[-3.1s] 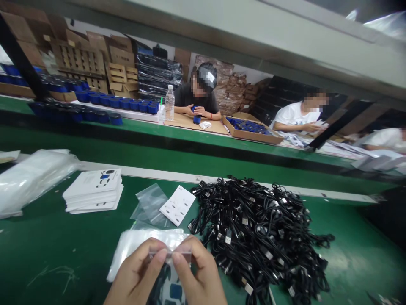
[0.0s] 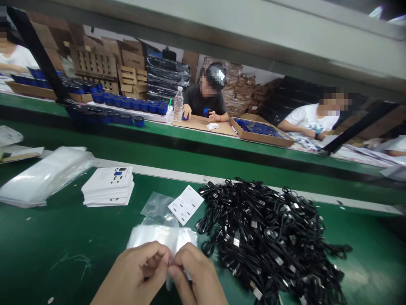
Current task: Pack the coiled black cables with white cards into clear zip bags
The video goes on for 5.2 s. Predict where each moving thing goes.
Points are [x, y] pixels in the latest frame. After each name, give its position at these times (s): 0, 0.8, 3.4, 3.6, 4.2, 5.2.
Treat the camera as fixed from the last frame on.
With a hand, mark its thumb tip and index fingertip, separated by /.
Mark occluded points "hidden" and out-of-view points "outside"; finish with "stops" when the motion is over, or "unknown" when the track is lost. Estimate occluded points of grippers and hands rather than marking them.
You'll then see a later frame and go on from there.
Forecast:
clear zip bag: [169, 264] [166, 249] [172, 239] [165, 227] [161, 229] [171, 229]
white printed card: [186, 205] [186, 205] [172, 237] [166, 225] [162, 227] [171, 228]
coiled black USB cable: hidden hidden hidden hidden [205, 223] [188, 265]
right hand: [171, 267]/[171, 279] [184, 240]/[181, 255] [183, 257]/[179, 239] [201, 217]/[206, 215] [209, 211]/[205, 217] [184, 254]/[175, 273]

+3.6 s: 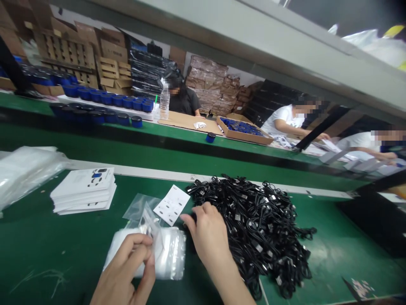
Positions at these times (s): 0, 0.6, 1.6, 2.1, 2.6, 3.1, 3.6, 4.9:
clear zip bag: [150, 229] [145, 232] [156, 231] [173, 232] [175, 239] [172, 282] [168, 272] [167, 273]
white printed card: [150, 227] [144, 231] [157, 229] [173, 229] [176, 235] [172, 290] [170, 276] [168, 275]
coiled black USB cable: hidden [192, 221] [174, 265] [181, 277] [179, 250] [164, 277] [159, 262] [162, 274]
left hand: [153, 255]/[154, 263] [147, 253]/[150, 261] [159, 255]/[164, 254] [165, 267]/[172, 270] [168, 266]/[175, 269] [185, 288]/[178, 262] [172, 252]/[170, 258] [161, 252]/[164, 249]
right hand: [187, 215]/[192, 213] [195, 209]/[192, 215] [170, 254]/[161, 274] [185, 295]/[166, 259] [178, 270]/[170, 246] [176, 270]/[176, 276] [185, 256]/[182, 264] [178, 247]/[173, 258]

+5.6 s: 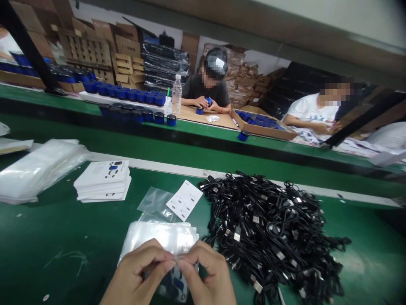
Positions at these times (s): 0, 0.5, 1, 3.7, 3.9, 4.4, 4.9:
clear zip bag: [155, 202] [155, 202] [155, 202] [148, 233] [161, 235] [133, 214] [138, 216]
right hand: [181, 260]/[179, 275] [152, 273]/[158, 245] [150, 273]/[156, 247] [169, 257]/[158, 260] [176, 238]/[168, 244] [179, 216]/[183, 198] [173, 210]/[179, 197]

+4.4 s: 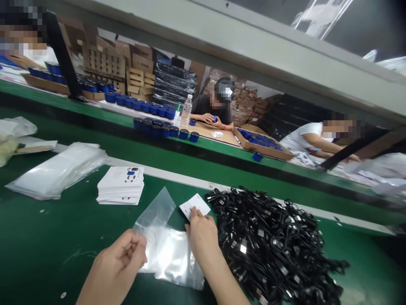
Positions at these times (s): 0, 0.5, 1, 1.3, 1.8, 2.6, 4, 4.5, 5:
clear zip bag: [154, 217] [157, 220] [156, 219] [150, 207] [149, 193] [177, 223] [174, 245] [163, 244] [169, 239]
white printed card: [195, 208] [190, 208] [189, 212] [184, 215] [167, 258] [186, 249] [175, 247] [164, 245] [168, 239]
left hand: [145, 240]/[141, 258] [150, 243]/[147, 255] [149, 242]/[146, 256] [147, 222]/[146, 235] [153, 217]/[150, 222] [178, 236]/[176, 251] unknown
right hand: [189, 225]/[192, 208] [185, 217]/[189, 206] [187, 218]/[188, 209] [197, 214]/[192, 223] [164, 263]/[183, 229] [198, 261]/[189, 256] [187, 263]/[177, 254] [183, 253]/[179, 255] [249, 225]/[247, 227]

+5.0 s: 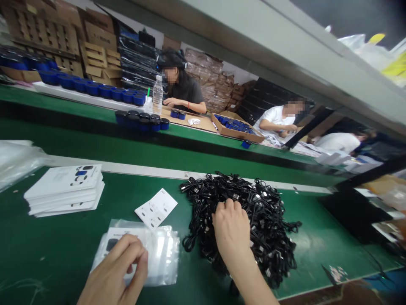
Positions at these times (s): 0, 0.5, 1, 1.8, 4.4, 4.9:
clear zip bag: [127, 246] [138, 233] [142, 232] [155, 283] [142, 302] hidden
white printed card: [126, 246] [137, 233] [141, 230] [154, 289] outside hidden
coiled black USB cable: hidden [157, 257] [157, 248] [145, 268] [106, 303] hidden
left hand: [147, 251]/[145, 265] [146, 251]/[151, 245] [151, 254]/[151, 260] [160, 269]/[160, 242] unknown
right hand: [220, 210]/[218, 212] [168, 253]/[154, 253] [163, 259]/[154, 232] [161, 257]/[165, 270] [158, 287]/[151, 287] [156, 302]/[150, 292]

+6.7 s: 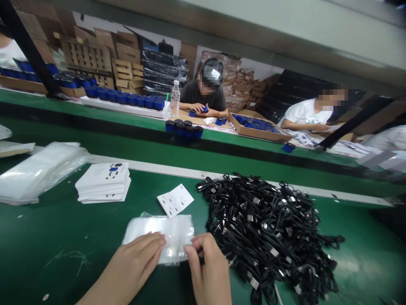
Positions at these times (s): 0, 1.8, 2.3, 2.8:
clear zip bag: [164, 237] [156, 264] [136, 250] [115, 237]
right hand: [190, 244]/[190, 253] [167, 271]/[159, 288] [157, 219]/[167, 201] [163, 201]/[169, 195]

